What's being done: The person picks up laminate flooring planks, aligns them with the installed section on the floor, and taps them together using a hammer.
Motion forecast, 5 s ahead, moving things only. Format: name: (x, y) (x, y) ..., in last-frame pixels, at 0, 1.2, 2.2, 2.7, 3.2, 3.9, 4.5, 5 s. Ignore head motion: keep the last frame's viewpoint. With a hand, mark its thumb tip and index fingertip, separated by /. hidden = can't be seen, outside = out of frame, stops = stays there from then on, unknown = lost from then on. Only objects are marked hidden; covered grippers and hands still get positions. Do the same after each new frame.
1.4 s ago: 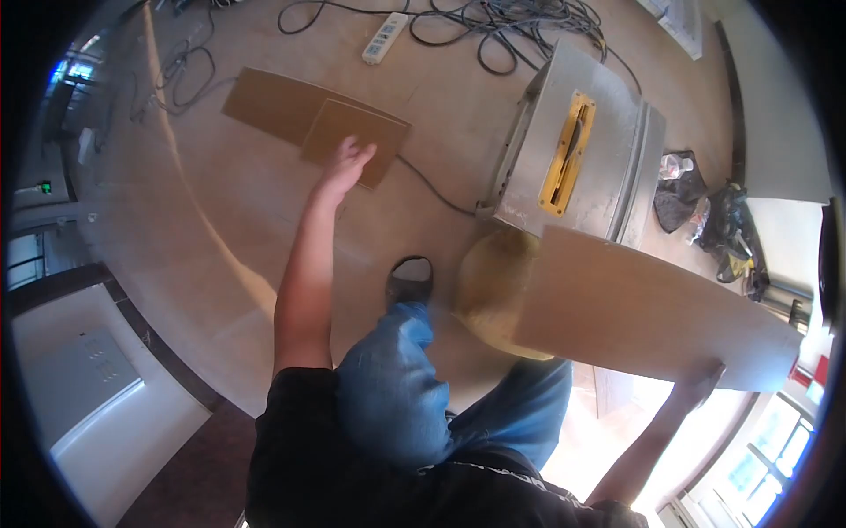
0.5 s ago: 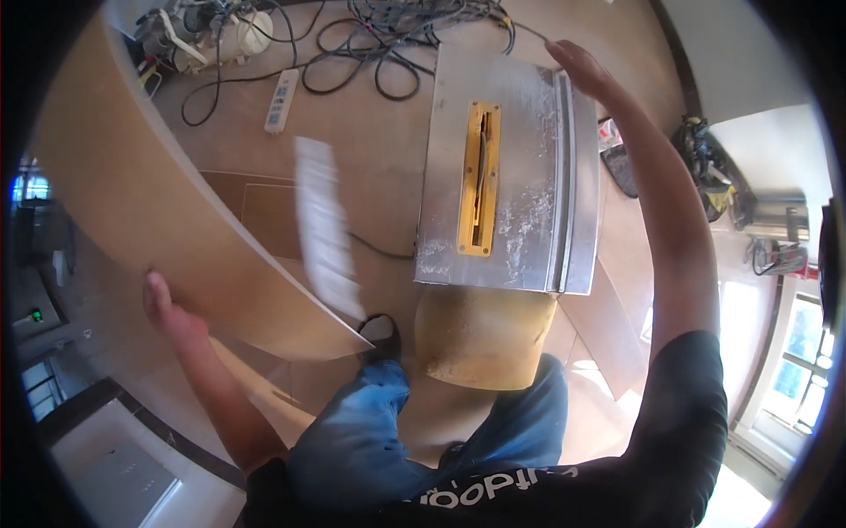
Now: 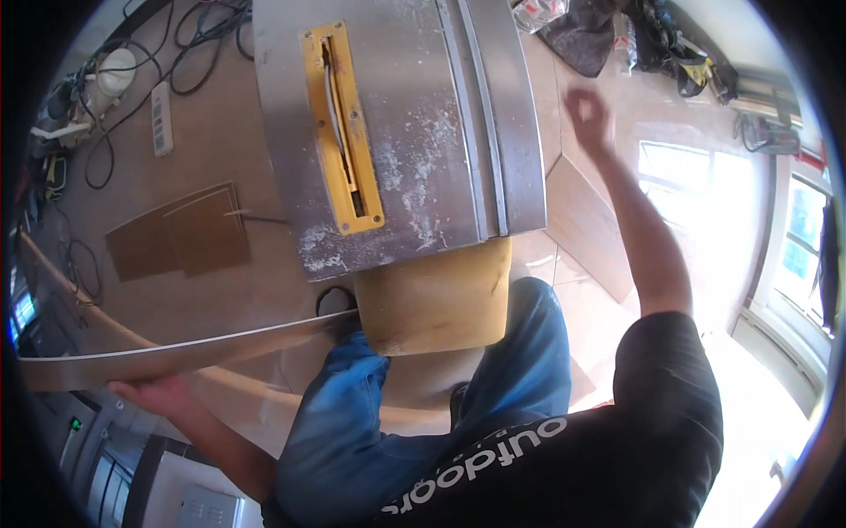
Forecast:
long wood-look laminate plank: (172, 360) (116, 392) hidden hidden (119, 521) (113, 493) stops
short wood-look laminate plank: (588, 227) (564, 306) hidden hidden hidden hidden hidden hidden
left hand: (112, 387)/(110, 356) (107, 443)/(97, 418) unknown
right hand: (563, 100)/(570, 90) (576, 312)/(581, 311) outside unknown

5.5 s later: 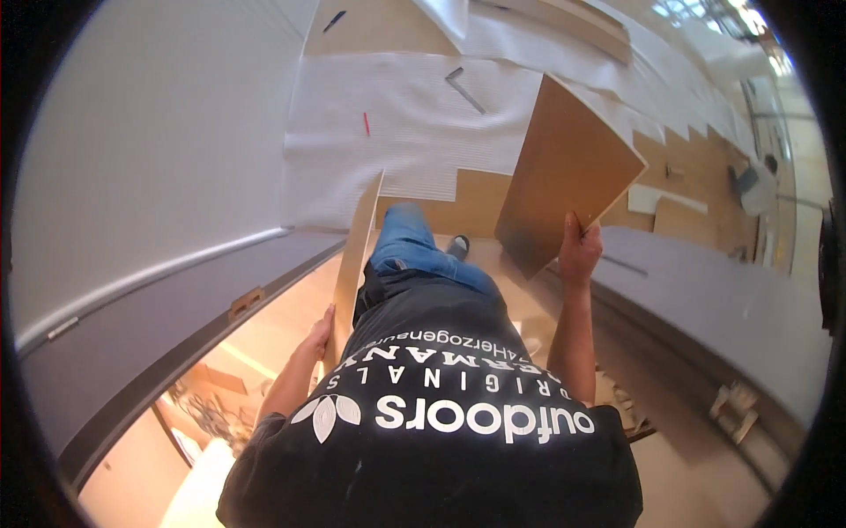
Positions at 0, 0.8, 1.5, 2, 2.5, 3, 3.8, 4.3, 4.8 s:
long wood-look laminate plank: (352, 271) (396, 248) (495, 149) (468, 109) (453, 97) (448, 134) (438, 167) stops
short wood-look laminate plank: (562, 178) outside (261, 28) (250, 136) (298, 177) (330, 213) stops
left hand: (331, 305)/(343, 322) (372, 240)/(395, 251) (504, 167)/(530, 169) (491, 123)/(502, 111) (480, 85)/(480, 75) (466, 116)/(465, 111) (380, 185)/(378, 180) (372, 198)/(367, 190) (369, 192)/(370, 192)
right hand: (570, 216)/(574, 213) outside (266, 2)/(265, 8) (230, 116)/(229, 121) (266, 164)/(270, 168) (306, 195)/(309, 199) (298, 201)/(300, 205) stops

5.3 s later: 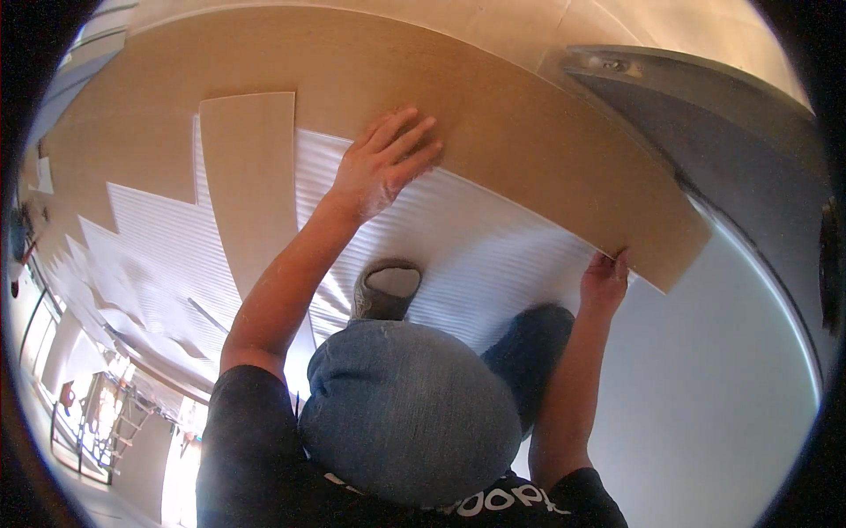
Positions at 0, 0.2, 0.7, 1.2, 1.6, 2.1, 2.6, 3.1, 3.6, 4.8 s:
short wood-look laminate plank: (582, 178) (580, 175) (579, 176) (579, 178) (578, 179) (578, 175) (579, 172) (578, 172) (570, 160) (572, 170)
left hand: (422, 167)/(434, 143) (423, 168)/(434, 145) (429, 166)/(432, 148) (429, 169)/(435, 147) (430, 167)/(434, 146) (431, 165)/(434, 146) (468, 54)/(474, 46) (475, 49)/(468, 45) (445, 37)/(459, 25) (437, 169)/(435, 125)
right hand: (620, 253)/(622, 241) (626, 257)/(624, 244) (627, 259)/(627, 247) (629, 261)/(626, 247) (629, 262)/(627, 248) (628, 261)/(629, 248) (630, 263)/(629, 250) (632, 266)/(629, 251) (621, 251)/(620, 239) (622, 258)/(614, 248)

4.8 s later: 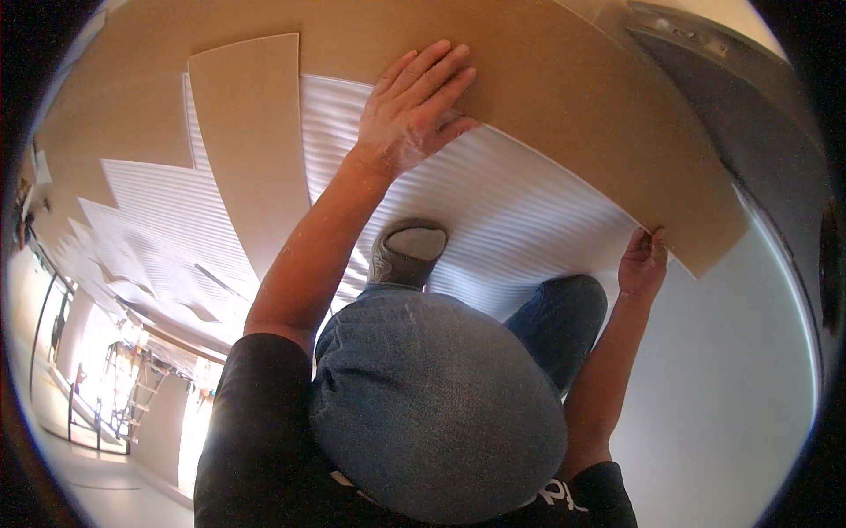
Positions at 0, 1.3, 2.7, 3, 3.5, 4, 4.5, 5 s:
short wood-look laminate plank: (619, 135) (617, 127) (610, 109) (612, 114) (621, 132) (639, 157) (624, 146) (648, 153)
left hand: (471, 121)/(471, 70) (468, 123)/(477, 88) (525, 194)/(550, 166) (442, 27)/outside (461, 29)/outside (434, 22)/outside (427, 18)/outside (643, 134)/(676, 119)
right hand: (657, 233)/(649, 221) (653, 226)/(653, 216) (645, 212)/(633, 203) (646, 211)/(632, 202) (631, 216)/(624, 212) (698, 196)/(712, 215) (616, 140)/(656, 155) (628, 223)/(646, 235)

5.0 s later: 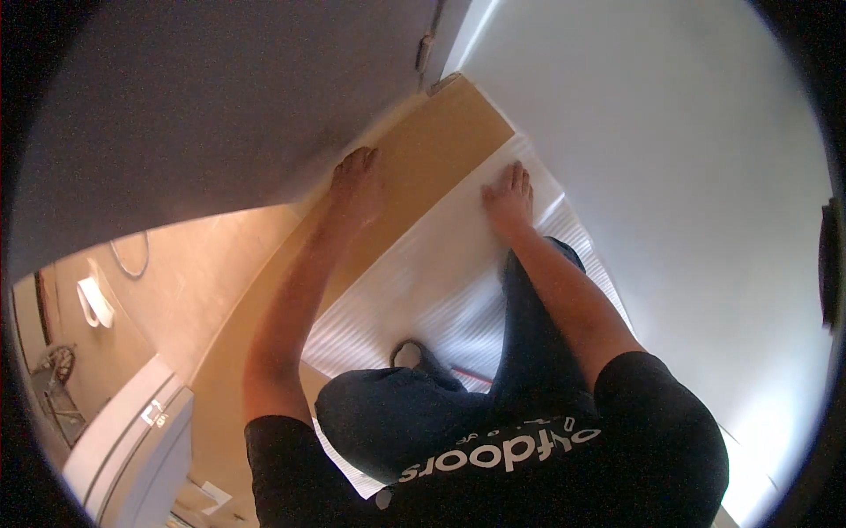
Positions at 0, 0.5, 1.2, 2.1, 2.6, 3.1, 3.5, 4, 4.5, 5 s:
short wood-look laminate plank: (403, 178) (414, 167) (413, 168) (405, 177) (410, 183) (407, 178) (383, 185) stops
left hand: (384, 183)/(375, 150) (400, 141)/(379, 124) (399, 142)/(379, 127) (417, 146)/(388, 127) (418, 148)/(389, 124) (404, 141)/(388, 122) (397, 226)/(387, 199) (361, 434)/(344, 423) (457, 506)/(456, 500) (457, 479)/(446, 478)
right hand: (488, 187)/(512, 166) (474, 181)/(493, 154) (459, 181)/(454, 174) (469, 189)/(468, 181) (481, 177)/(510, 156) (484, 171)/(511, 148) (476, 172)/(505, 148) (477, 182)/(496, 147) (511, 231)/(507, 205) (532, 227)/(513, 205)

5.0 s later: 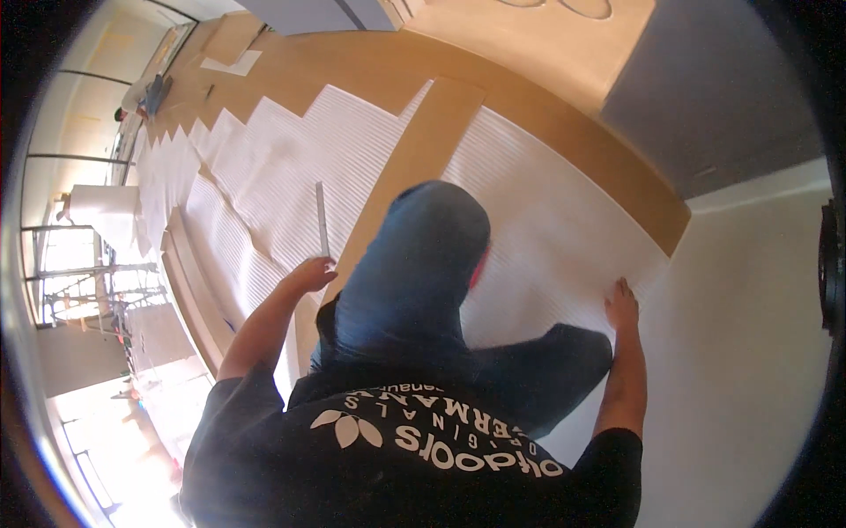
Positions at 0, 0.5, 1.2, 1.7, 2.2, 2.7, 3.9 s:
long wood-look laminate plank: (381, 205) (399, 200) (405, 186) (409, 191) (396, 163) (297, 44) (538, 164)
left hand: (336, 275)/(333, 265) (395, 192)/(376, 179) (399, 190)/(380, 176) (396, 189)/(382, 184) (374, 151)/(375, 162) outside (460, 144)/(471, 143)
right hand: (607, 300)/(619, 280) (559, 299)/(571, 294) (481, 269)/(491, 265) (496, 292)/(508, 295) (498, 275)/(503, 280) (518, 260)/(514, 261) (664, 294)/(661, 278)

